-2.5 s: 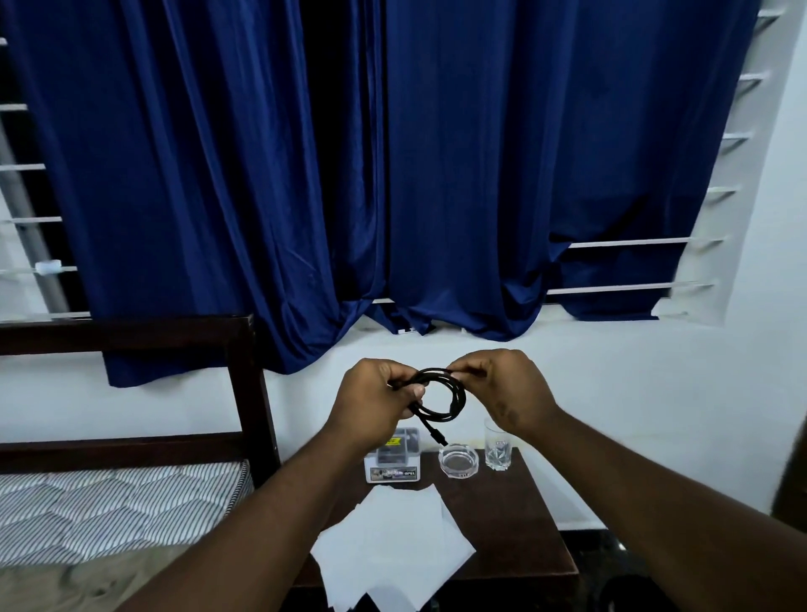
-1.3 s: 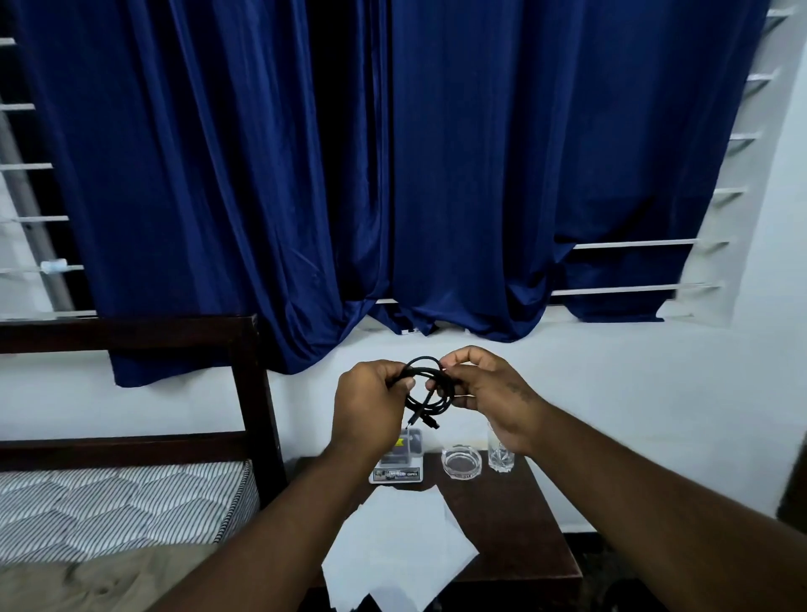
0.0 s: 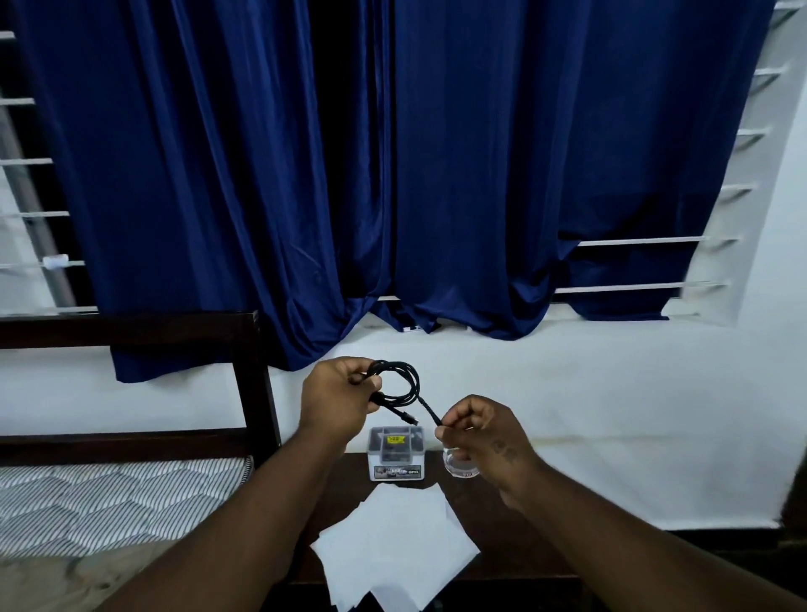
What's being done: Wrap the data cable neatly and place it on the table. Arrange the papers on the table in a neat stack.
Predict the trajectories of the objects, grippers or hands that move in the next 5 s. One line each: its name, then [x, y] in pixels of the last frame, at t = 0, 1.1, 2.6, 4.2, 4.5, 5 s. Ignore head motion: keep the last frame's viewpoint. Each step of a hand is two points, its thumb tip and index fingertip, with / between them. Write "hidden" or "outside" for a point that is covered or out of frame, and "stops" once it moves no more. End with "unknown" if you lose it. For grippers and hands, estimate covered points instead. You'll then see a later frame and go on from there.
black data cable: [395, 385] [328, 451] [318, 476] [322, 470] stops
left hand: [375, 380]/[380, 371] [318, 452]/[312, 449] [293, 476]/[297, 467] [399, 574]/[389, 535] [392, 558]/[387, 530] [391, 555]/[387, 526]
right hand: [437, 432]/[445, 429] [337, 447]/[346, 443] [337, 479]/[332, 476] [435, 549]/[428, 542] [418, 566]/[421, 541] [426, 540]/[422, 546]

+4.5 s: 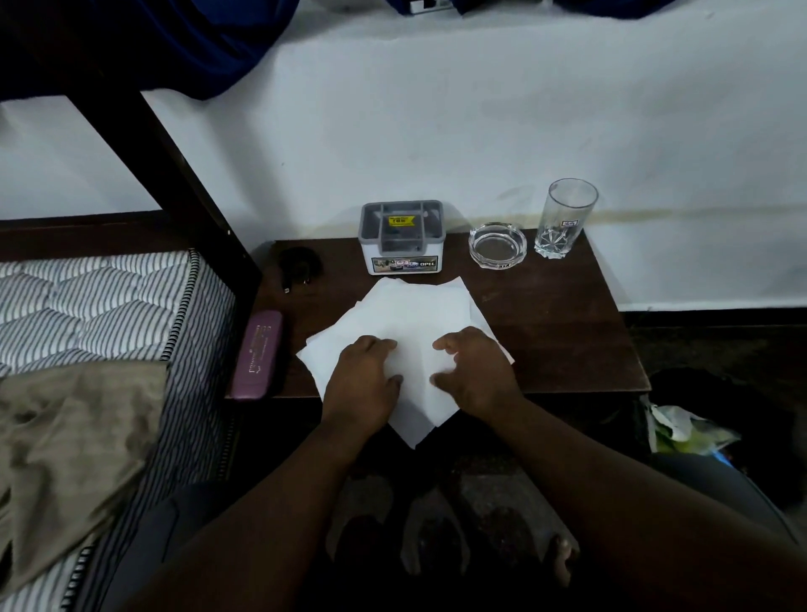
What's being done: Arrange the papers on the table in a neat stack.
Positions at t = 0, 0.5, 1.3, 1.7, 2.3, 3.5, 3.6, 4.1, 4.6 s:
stack of white papers: [417, 326] [417, 326] [416, 326] [413, 318] [416, 318] [425, 313] [423, 308] [425, 325] [415, 320]
left hand: [400, 373]/[393, 339] [398, 371]/[392, 336] [388, 342]/[385, 333] [393, 329]/[376, 321] [405, 314]/[364, 301] [399, 311]/[395, 297] [399, 313]/[397, 295] [358, 286]/[367, 285] [366, 246]/[371, 256]
right hand: [434, 381]/[437, 351] [445, 355]/[439, 358] [440, 366]/[438, 360] [430, 363]/[432, 349] [429, 359]/[433, 346] [443, 333]/[461, 304] [445, 317]/[479, 286] [449, 321]/[444, 306] [439, 317]/[427, 305]

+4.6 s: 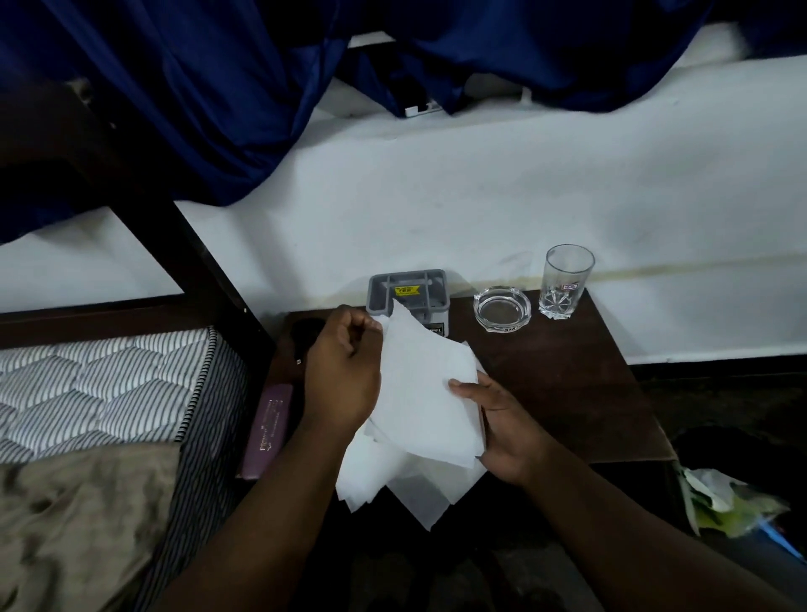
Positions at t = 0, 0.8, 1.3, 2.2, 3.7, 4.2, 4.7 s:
stack of white papers: [424, 389] [442, 374] [454, 384] [430, 412] [310, 440] [282, 421] [283, 420]
white paper sheet: hidden [396, 327] [388, 301] [431, 407] hidden hidden hidden
white paper sheet: hidden hidden hidden hidden [394, 421] [379, 426] [377, 417]
left hand: [371, 326]/[376, 335] [386, 275]/[396, 288] [317, 209]/[329, 216] [364, 336]/[365, 335] [301, 462]/[291, 444] [276, 437]/[265, 427] [275, 439]/[266, 427]
right hand: [446, 389]/[434, 376] [467, 386]/[444, 365] [468, 394]/[465, 376] [453, 390]/[438, 387] [388, 388]/[404, 367] [372, 407]/[393, 382] [377, 374]/[384, 367]

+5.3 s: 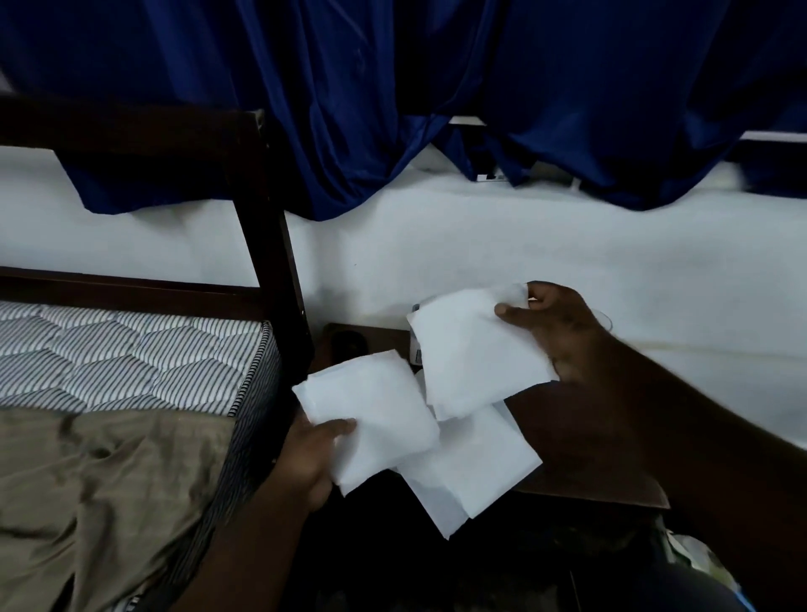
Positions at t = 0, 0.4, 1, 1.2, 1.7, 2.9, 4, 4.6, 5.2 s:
stack of white papers: [368, 411] [399, 428] [419, 431] [431, 440] [433, 462] [407, 443] [408, 424] [414, 433] [422, 434]
white paper sheet: [479, 350] [439, 404] [427, 427] hidden hidden hidden hidden hidden hidden
white paper sheet: [479, 457] [479, 457] [479, 457] [479, 457] [479, 457] [489, 434] [519, 378] [431, 420] [423, 432]
left hand: [359, 424]/[355, 395] [411, 417]/[421, 395] [406, 426]/[421, 404] [404, 425]/[424, 416] [425, 467]/[430, 444] [396, 459]/[397, 442] [395, 444]/[398, 422] [407, 432]/[417, 405] [383, 400]/[413, 406]
right hand: [494, 310]/[503, 306] [453, 366]/[455, 355] [464, 403]/[445, 401] [459, 429]/[449, 416] [446, 451]/[450, 431] [475, 411]/[492, 405] [525, 348]/[522, 341] [445, 381]/[452, 371] [455, 428]/[451, 406]

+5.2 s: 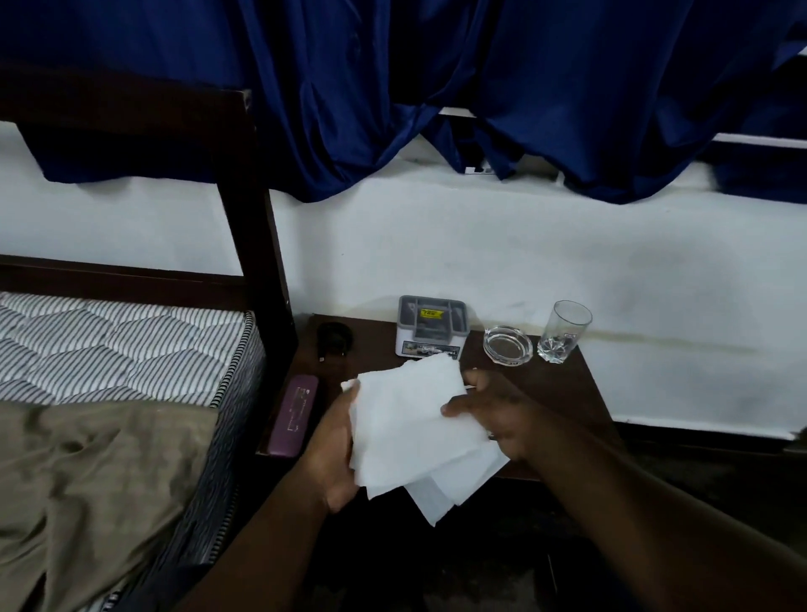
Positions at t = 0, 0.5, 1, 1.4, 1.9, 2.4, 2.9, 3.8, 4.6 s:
stack of white papers: [410, 423] [365, 421] [336, 401] [337, 401] [342, 403] [349, 404] [358, 406] [383, 419] [394, 441]
white paper sheet: [467, 472] [467, 472] [467, 472] [467, 472] [452, 422] [450, 424] [476, 385] [391, 398] [403, 431]
left hand: [371, 389]/[401, 395] [355, 443]/[349, 434] [328, 426]/[321, 418] [332, 428]/[328, 417] [333, 427]/[326, 411] [340, 427]/[329, 404] [351, 427]/[339, 400] [391, 430]/[398, 398] [377, 421]/[384, 424]
right hand: [443, 416]/[438, 395] [481, 413]/[485, 396] [453, 410]/[466, 397] [456, 410]/[465, 382] [463, 403]/[466, 387] [460, 409]/[467, 399] [495, 357]/[501, 358] [424, 366]/[432, 365] [430, 433]/[428, 413]

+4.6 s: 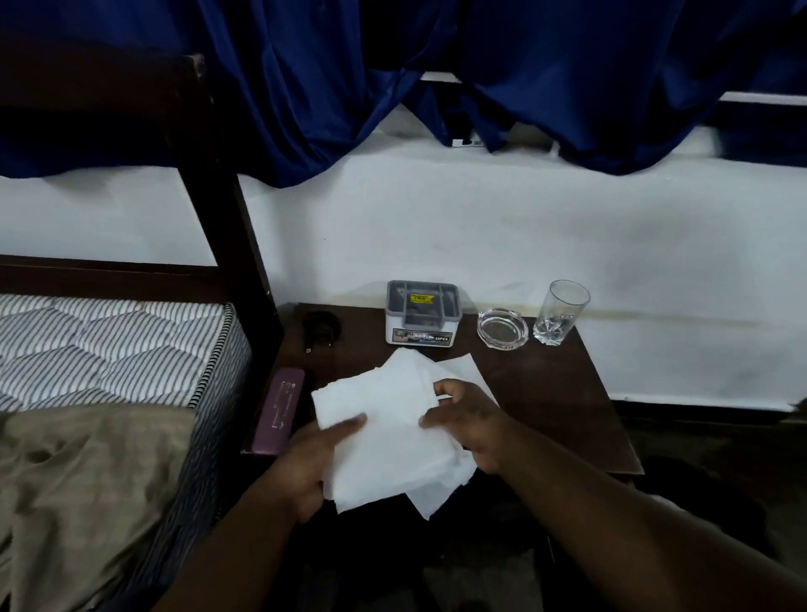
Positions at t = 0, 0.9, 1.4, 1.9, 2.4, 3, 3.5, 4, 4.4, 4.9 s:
stack of white papers: [383, 435] [349, 418] [348, 419] [345, 419] [367, 411] [377, 408] [387, 416] [330, 399] [315, 392] [308, 389]
white paper sheet: [419, 365] [423, 393] [416, 388] [418, 368] [442, 313] [390, 389] [390, 413] hidden hidden hidden
left hand: [364, 416]/[373, 418] [339, 438]/[338, 427] [337, 435]/[335, 426] [336, 433]/[330, 415] [356, 427]/[354, 410] [372, 413]/[386, 389] [343, 376]/[374, 389] [322, 414]/[318, 397] [307, 404]/[306, 400] [303, 402]/[301, 391]
right hand: [421, 426]/[418, 405] [430, 394]/[447, 367] [431, 384]/[436, 360] [442, 358]/[449, 356] [476, 319]/[482, 317] [426, 370]/[446, 359] [431, 414]/[428, 389] [465, 418]/[483, 396] [439, 424]/[466, 396] [430, 388]/[448, 377]

